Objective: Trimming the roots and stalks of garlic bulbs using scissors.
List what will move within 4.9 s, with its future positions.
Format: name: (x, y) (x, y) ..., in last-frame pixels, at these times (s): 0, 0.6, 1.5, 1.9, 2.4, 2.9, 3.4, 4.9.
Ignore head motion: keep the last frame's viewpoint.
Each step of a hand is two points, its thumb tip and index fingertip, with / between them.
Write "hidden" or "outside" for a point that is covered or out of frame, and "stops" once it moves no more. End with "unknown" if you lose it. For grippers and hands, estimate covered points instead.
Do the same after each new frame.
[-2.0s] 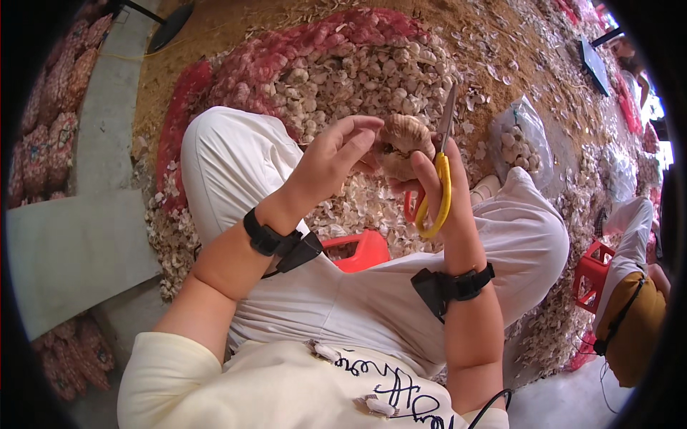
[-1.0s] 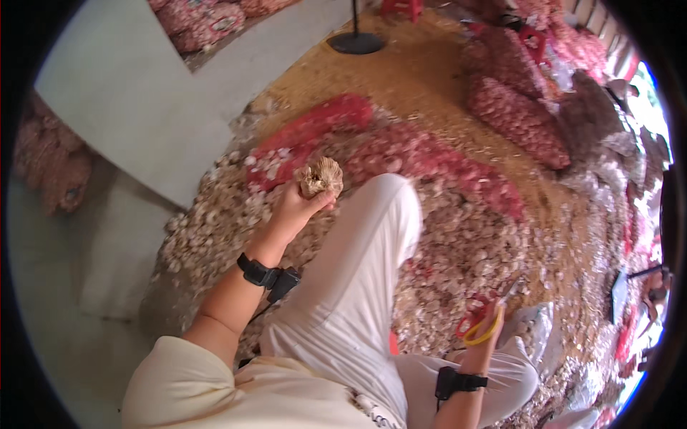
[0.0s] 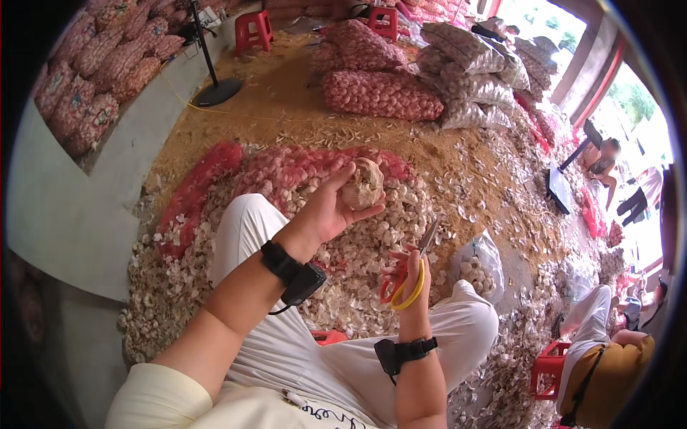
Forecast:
scissors with red and yellow handles: (415, 263) (418, 263) (404, 253) (409, 256) (442, 272) (447, 278) (440, 274) (400, 285)
brownish garlic bulb: (362, 183) (263, 172) (145, 316) hidden hidden hidden hidden hidden
white garlic bulb: hidden hidden hidden hidden hidden (309, 197) (347, 197) (373, 263)
left hand: (346, 161)/(369, 168) (246, 153)/(274, 155) (148, 335)/(160, 331) (179, 238)/(184, 234) (329, 171)/(320, 171) (314, 203)/(304, 187) (349, 193)/(339, 192) (375, 274)/(383, 242)
right hand: (417, 251)/(408, 247) (429, 249)/(412, 244) (402, 246)/(399, 243) (409, 247)/(403, 244) (451, 266)/(438, 256) (460, 274)/(441, 272) (443, 271)/(435, 265) (384, 282)/(389, 267)

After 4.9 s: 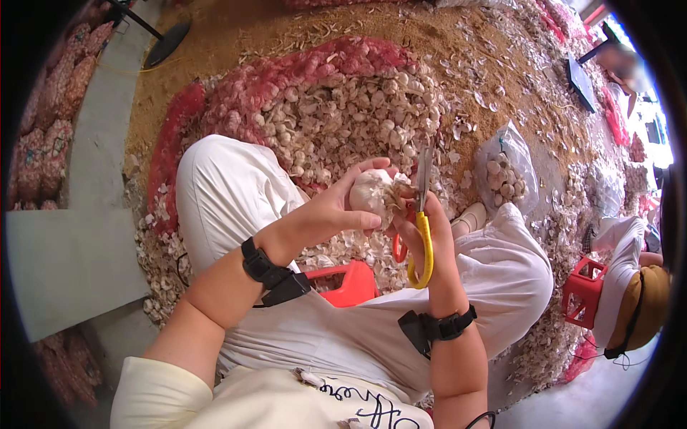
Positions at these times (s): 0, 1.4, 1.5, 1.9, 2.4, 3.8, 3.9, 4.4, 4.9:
scissors with red and yellow handles: (419, 220) (422, 210) (418, 210) (395, 227) (387, 227) (417, 215) (420, 214) (424, 209) (416, 214)
white garlic bulb: (375, 196) (377, 209) (373, 209) (346, 171) (351, 173) (382, 203) (383, 207) (391, 204) (376, 198)
left hand: (379, 217)/(385, 161) (376, 186)/(387, 196) (366, 179)/(387, 197) (318, 143)/(354, 169) (356, 170)/(353, 155) (388, 220)/(383, 175) (387, 219)/(386, 179) (360, 186)/(377, 171) (382, 203)/(373, 183)
right hand: (395, 220)/(400, 194) (405, 198)/(409, 193) (407, 198)/(406, 195) (370, 239)/(393, 199) (360, 231)/(373, 211) (401, 211)/(403, 196) (401, 211)/(404, 198) (413, 206)/(408, 188) (396, 211)/(397, 190)

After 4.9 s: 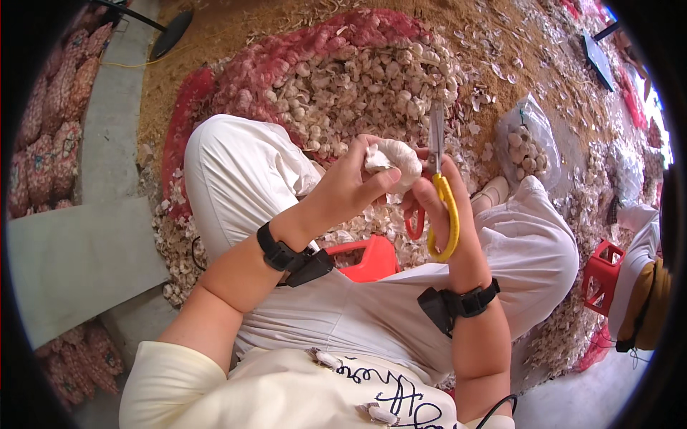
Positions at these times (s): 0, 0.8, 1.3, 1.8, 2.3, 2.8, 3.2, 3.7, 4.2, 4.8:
white garlic bulb: (394, 165) (401, 182) (399, 169) (408, 170) (417, 166) (400, 170) (397, 173) (387, 169) (404, 172) (393, 175)
left hand: (400, 169)/(390, 151) (379, 148)/(397, 165) (396, 180)/(397, 143) (399, 181)/(386, 152) (391, 168)/(384, 125) (404, 198)/(399, 142) (405, 196)/(397, 141) (364, 131)/(400, 147) (395, 157)/(422, 180) (404, 196)/(408, 154)
right hand: (416, 178)/(416, 157) (421, 178)/(412, 157) (424, 173)/(420, 151) (418, 177)/(420, 156) (443, 165)/(419, 159) (423, 171)/(417, 155) (415, 179)/(413, 154) (394, 189)/(410, 155) (412, 178)/(421, 159) (418, 185)/(429, 152)

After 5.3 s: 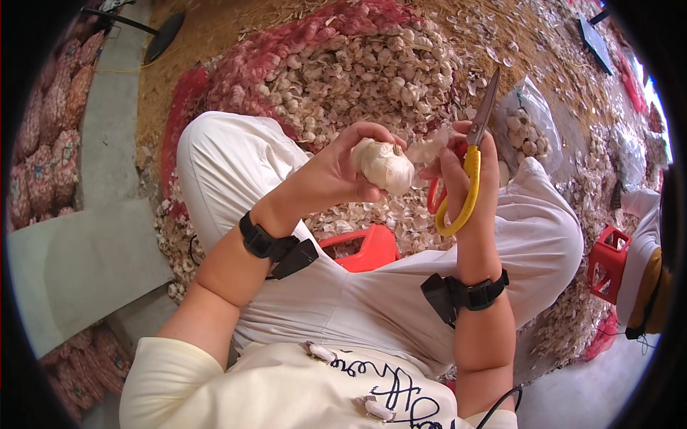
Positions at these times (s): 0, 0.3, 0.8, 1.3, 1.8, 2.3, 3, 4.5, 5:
scissors with red and yellow handles: (469, 156) (433, 165) (451, 164) (418, 165) (404, 170) (439, 160) (434, 161) (431, 173) (440, 164)
white garlic bulb: (384, 166) (383, 164) (374, 164) (385, 159) (379, 167) (403, 151) (396, 156) (384, 147) (377, 148)
left hand: (381, 194)/(393, 136) (392, 189)/(395, 139) (371, 144)/(384, 134) (393, 166)/(386, 137) (372, 136)/(368, 143) (363, 139)/(367, 105) (374, 146)/(398, 143) (397, 169)/(385, 123) (348, 115)/(399, 139)
right hand: (444, 146)/(454, 128) (401, 163)/(410, 144) (433, 143)/(437, 149) (391, 165)/(398, 150) (373, 178)/(384, 157) (421, 159)/(412, 136) (424, 153)/(409, 139) (396, 171)/(413, 153) (412, 158)/(420, 145)

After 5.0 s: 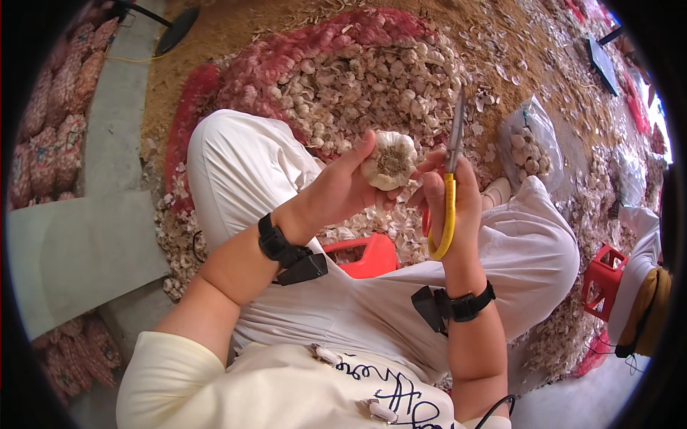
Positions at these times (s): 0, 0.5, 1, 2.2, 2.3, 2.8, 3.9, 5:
scissors with red and yellow handles: (448, 179) (416, 188) (416, 187) (415, 186) (431, 176) (434, 182) (430, 174) (486, 169)
white garlic bulb: (389, 160) (360, 133) (371, 136) (366, 136) (364, 142) (398, 179) (384, 166) (457, 172)
left hand: (364, 126)/(410, 152) (328, 108)/(380, 121) (340, 114)/(384, 112) (352, 121)/(370, 104) (349, 120)/(375, 111) (402, 170)/(407, 151) (376, 147)/(392, 141) (461, 197)/(470, 144)
right hand: (422, 171)/(430, 160) (392, 201)/(414, 157) (388, 202)/(411, 157) (392, 190)/(407, 156) (410, 171)/(414, 152) (409, 179)/(414, 151) (397, 181)/(411, 152) (481, 155)/(467, 141)

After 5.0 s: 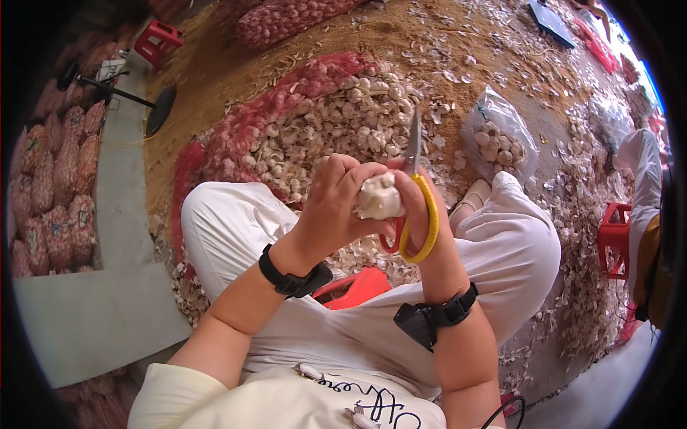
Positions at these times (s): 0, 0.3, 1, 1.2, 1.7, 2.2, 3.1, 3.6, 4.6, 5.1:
scissors with red and yellow handles: (412, 184) (416, 185) (429, 184) (429, 182) (402, 185) (386, 189) (422, 186) (413, 172) (412, 201) (390, 196)
white garlic bulb: (381, 197) (376, 195) (394, 187) (394, 186) hidden hidden hidden hidden hidden hidden
left hand: (392, 218)/(381, 169) (358, 203)/(353, 161) (350, 179)/(345, 150) (372, 181)/(373, 183) (383, 199)/(396, 169) (406, 162)/(414, 168) (290, 174)/(287, 169) (272, 133)/(259, 120) (280, 152)/(277, 147) (279, 167)/(274, 162)
right hand: (398, 175)/(389, 165) (393, 175)/(398, 159) (409, 169)/(420, 158) (405, 169)/(418, 156) (384, 182)/(399, 171) (364, 195)/(393, 173) (408, 185)/(409, 175) (399, 167)/(407, 177) (390, 203)/(399, 199) (364, 204)/(381, 191)

